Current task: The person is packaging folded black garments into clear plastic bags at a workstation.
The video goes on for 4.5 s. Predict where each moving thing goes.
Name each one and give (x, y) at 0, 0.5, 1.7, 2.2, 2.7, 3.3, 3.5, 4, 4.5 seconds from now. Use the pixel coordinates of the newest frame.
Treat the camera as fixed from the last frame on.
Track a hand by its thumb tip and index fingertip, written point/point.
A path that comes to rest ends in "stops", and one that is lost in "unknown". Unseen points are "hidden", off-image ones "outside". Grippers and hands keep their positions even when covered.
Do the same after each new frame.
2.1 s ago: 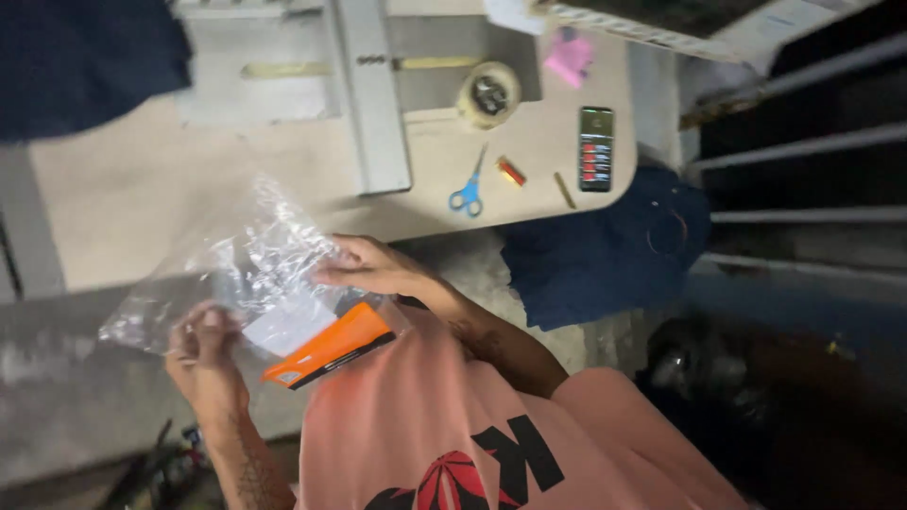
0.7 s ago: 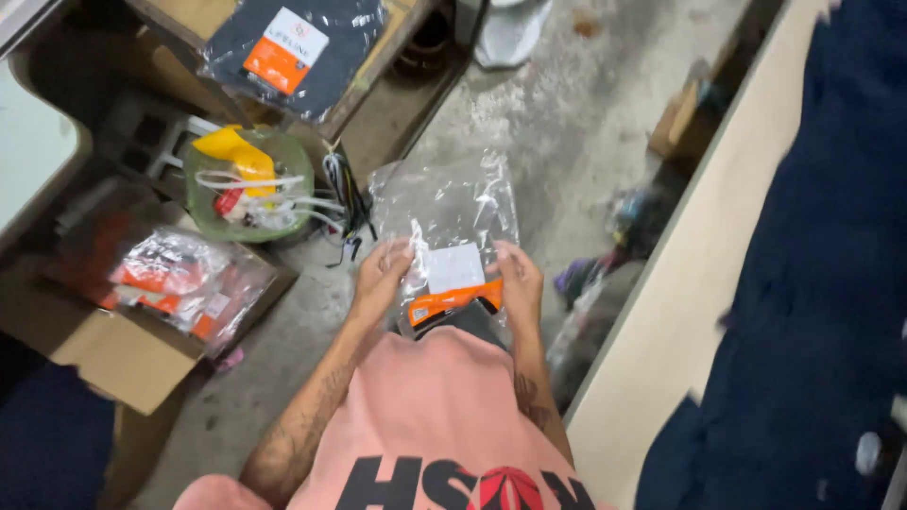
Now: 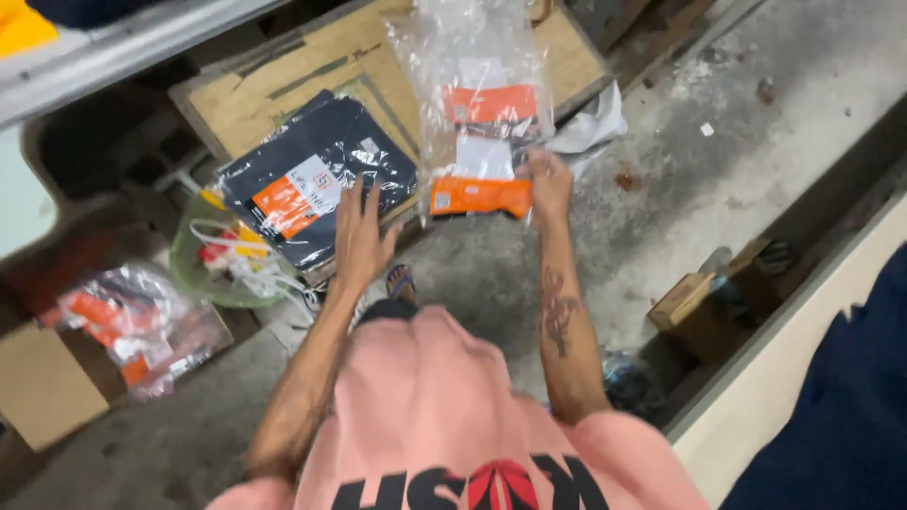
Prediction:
clear plastic bag with orange header: (475, 120) (484, 60) (458, 77) stops
clear plastic bag with orange header: (315, 181) (311, 162) outside outside outside outside outside outside outside
folded dark navy garment: (315, 181) (311, 162) outside outside outside outside outside outside outside
left hand: (399, 224)/(379, 184) (359, 152)/(362, 136) outside outside outside outside outside outside outside
right hand: (534, 155)/(529, 148) (511, 52)/(523, 41) outside outside outside outside outside outside outside

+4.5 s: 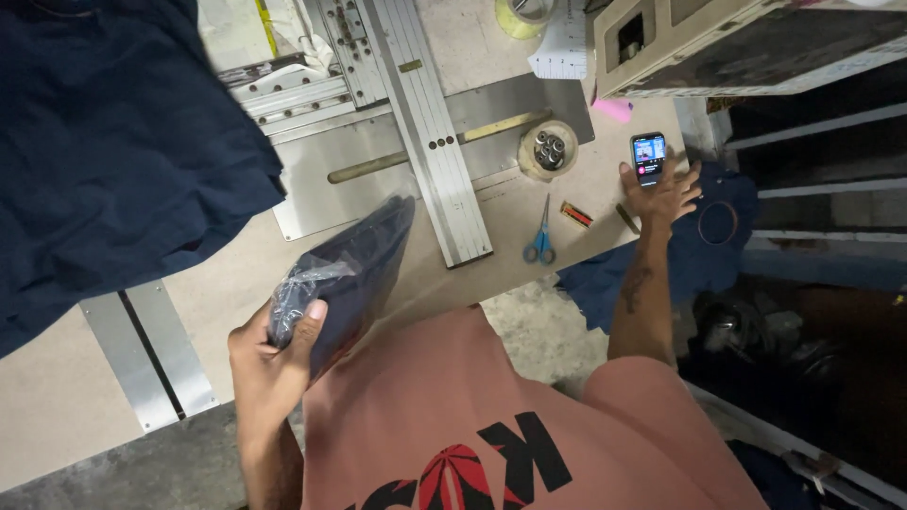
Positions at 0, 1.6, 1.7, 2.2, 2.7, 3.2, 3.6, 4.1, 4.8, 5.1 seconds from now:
clear plastic bag with orange header: (344, 280) outside hidden outside outside outside outside outside outside outside
folded dark navy garment: (344, 280) (244, 402) (215, 424) outside outside outside outside outside outside outside
left hand: (319, 304)/(296, 343) (172, 461)/(177, 446) (138, 496)/(147, 484) outside outside outside outside outside outside outside
right hand: (622, 165)/(671, 146) (315, 148)/(336, 169) (185, 334)/(192, 326) outside outside outside outside outside outside outside

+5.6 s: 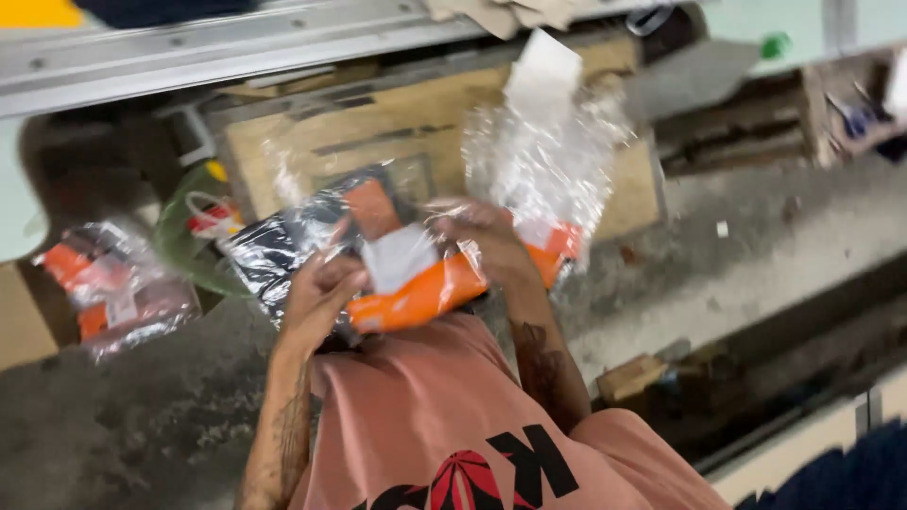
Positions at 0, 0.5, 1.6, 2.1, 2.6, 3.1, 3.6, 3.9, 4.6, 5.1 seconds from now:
clear plastic bag with orange header: (383, 241) (561, 255) stops
clear plastic bag with orange header: (305, 241) (335, 250) (334, 242) (435, 301) (421, 243) (404, 258) (406, 266) (409, 262) (427, 256) (419, 295)
folded dark navy garment: (305, 241) (335, 250) (331, 242) (434, 295) (415, 246) (405, 255) (405, 270) (410, 259) (423, 259) (414, 292)
left hand: (365, 278)/(342, 225) (384, 307)/(364, 253) (271, 277)/(265, 257) (340, 420)/(312, 285) (392, 302)/(384, 254) (397, 313)/(396, 265) (390, 305)/(393, 258) (400, 308)/(400, 256) (408, 299)/(410, 251) (395, 300)/(402, 263)
right hand: (435, 222)/(440, 198) (582, 189)/(633, 183) (423, 263)/(451, 196) (537, 187)/(519, 177) (401, 290)/(438, 265) (418, 283)/(406, 275) (396, 297)/(383, 288) (430, 266)/(415, 260) (463, 256)/(454, 252) (470, 267)/(472, 220)

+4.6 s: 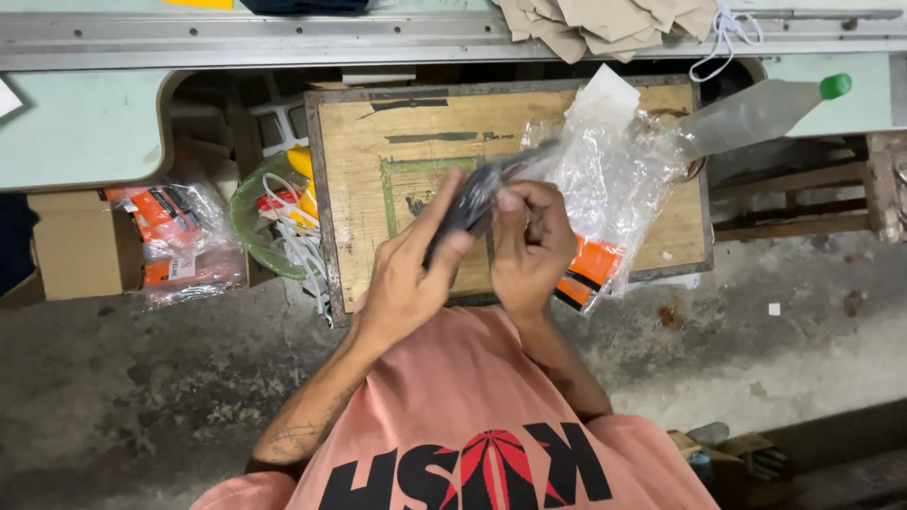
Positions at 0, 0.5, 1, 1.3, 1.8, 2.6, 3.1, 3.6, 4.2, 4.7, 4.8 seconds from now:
clear plastic bag with orange header: (475, 201) (459, 244) (462, 233) (469, 262) (444, 253) (423, 273) (312, 269) (348, 262) (405, 206) stops
folded dark navy garment: (471, 205) (455, 244) (454, 229) (464, 261) (440, 253) (472, 252) outside outside stops
bunch of clear plastic bags with orange headers: (609, 205) (609, 205) (609, 205) (609, 205) (609, 205) (609, 205) (609, 205) (609, 205) (609, 205) (663, 202) (672, 198)
left hand: (452, 230)/(463, 184) (439, 236)/(452, 202) (427, 232)/(438, 195) (409, 244)/(425, 224) (385, 251)/(401, 219) (408, 278)/(394, 249) (299, 300)/(302, 288) (309, 279)/(314, 255) (536, 192)/(503, 159) (557, 233)/(520, 217) (570, 208)/(534, 212)
right hand: (509, 193)/(502, 189) (513, 213)/(521, 168) (518, 183)/(517, 186) (564, 184)/(558, 188) (549, 196)/(538, 198) (526, 236)/(477, 215) outside (383, 148)/(382, 116) (622, 223)/(659, 236) (600, 240)/(609, 242) (601, 247)/(610, 244)

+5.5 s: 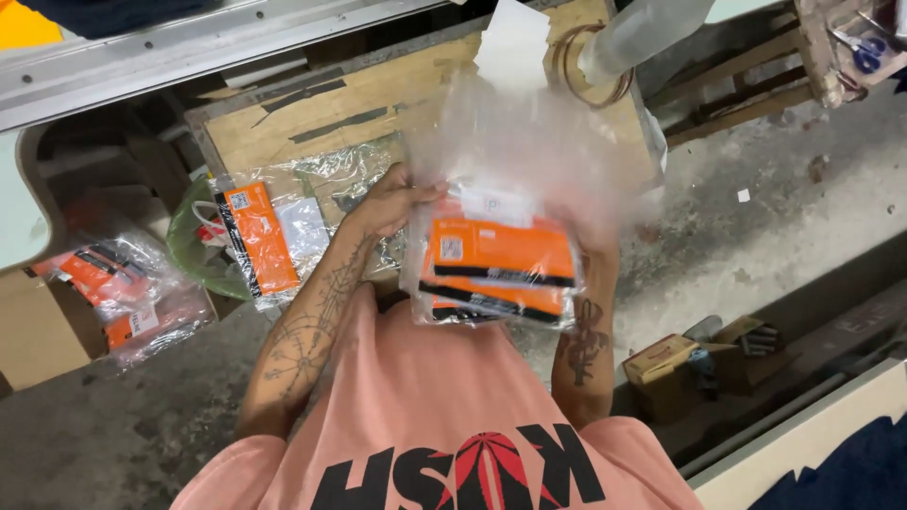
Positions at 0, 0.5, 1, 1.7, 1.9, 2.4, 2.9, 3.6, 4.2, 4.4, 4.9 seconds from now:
clear plastic bag with orange header: (305, 224) (305, 224) (305, 224) (305, 224) (305, 224) (317, 214) (299, 206) (240, 184) (266, 154) (284, 187) (312, 179)
bunch of clear plastic bags with orange headers: (510, 205) (442, 291) (464, 189) (487, 212) (491, 209) (482, 220) (426, 226) (396, 259) (359, 272) (357, 279) (364, 264)
left hand: (442, 188)/(445, 176) (423, 209)/(444, 227) (389, 185)/(420, 191) (473, 246)/(460, 195) (487, 256)/(495, 199) (395, 222)/(377, 197) (393, 235)/(389, 232) (347, 203)/(353, 197) (348, 220)/(304, 207) (365, 221)/(309, 216) (386, 237)/(332, 218)
right hand: (551, 198)/(552, 194) (542, 242)/(495, 168) (506, 170)/(524, 122) (521, 186)/(540, 164) (488, 205)/(518, 166) (477, 196)/(493, 160) (408, 206)/(407, 166) (376, 236)/(363, 170) (362, 216)/(388, 158) (344, 231)/(389, 174) (406, 226)/(423, 175)

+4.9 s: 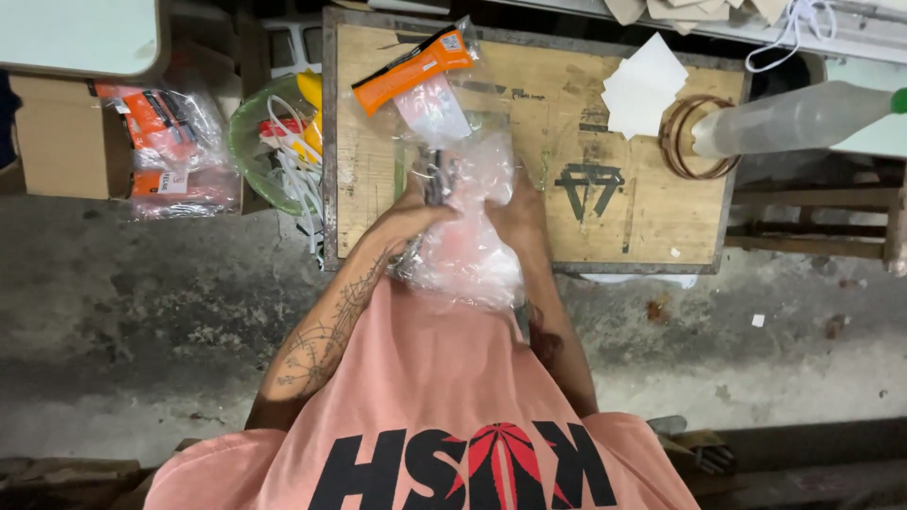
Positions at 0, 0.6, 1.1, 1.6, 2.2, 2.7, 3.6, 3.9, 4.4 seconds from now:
clear plastic bag with orange header: (432, 120) (436, 143) (437, 133) (423, 128) (467, 86) (445, 132) (170, 282) (78, 379) outside
bunch of clear plastic bags with orange headers: (461, 220) (460, 192) (454, 164) (440, 152) (474, 120) (455, 149) (213, 276) (115, 371) (7, 176)
left hand: (465, 206)/(416, 166) (454, 195)/(407, 177) (451, 203)/(403, 173) (433, 201)/(411, 145) (501, 196)/(493, 195) (450, 172)/(410, 152) (206, 322)/(194, 320) (76, 396)/(82, 388) outside/(20, 428)
right hand: (482, 205)/(517, 166) (513, 194)/(515, 178) (507, 187)/(512, 173) (464, 196)/(489, 175) (474, 196)/(489, 168) (480, 194)/(498, 173) (190, 301)/(234, 259) (90, 373)/(113, 344) outside/(78, 178)

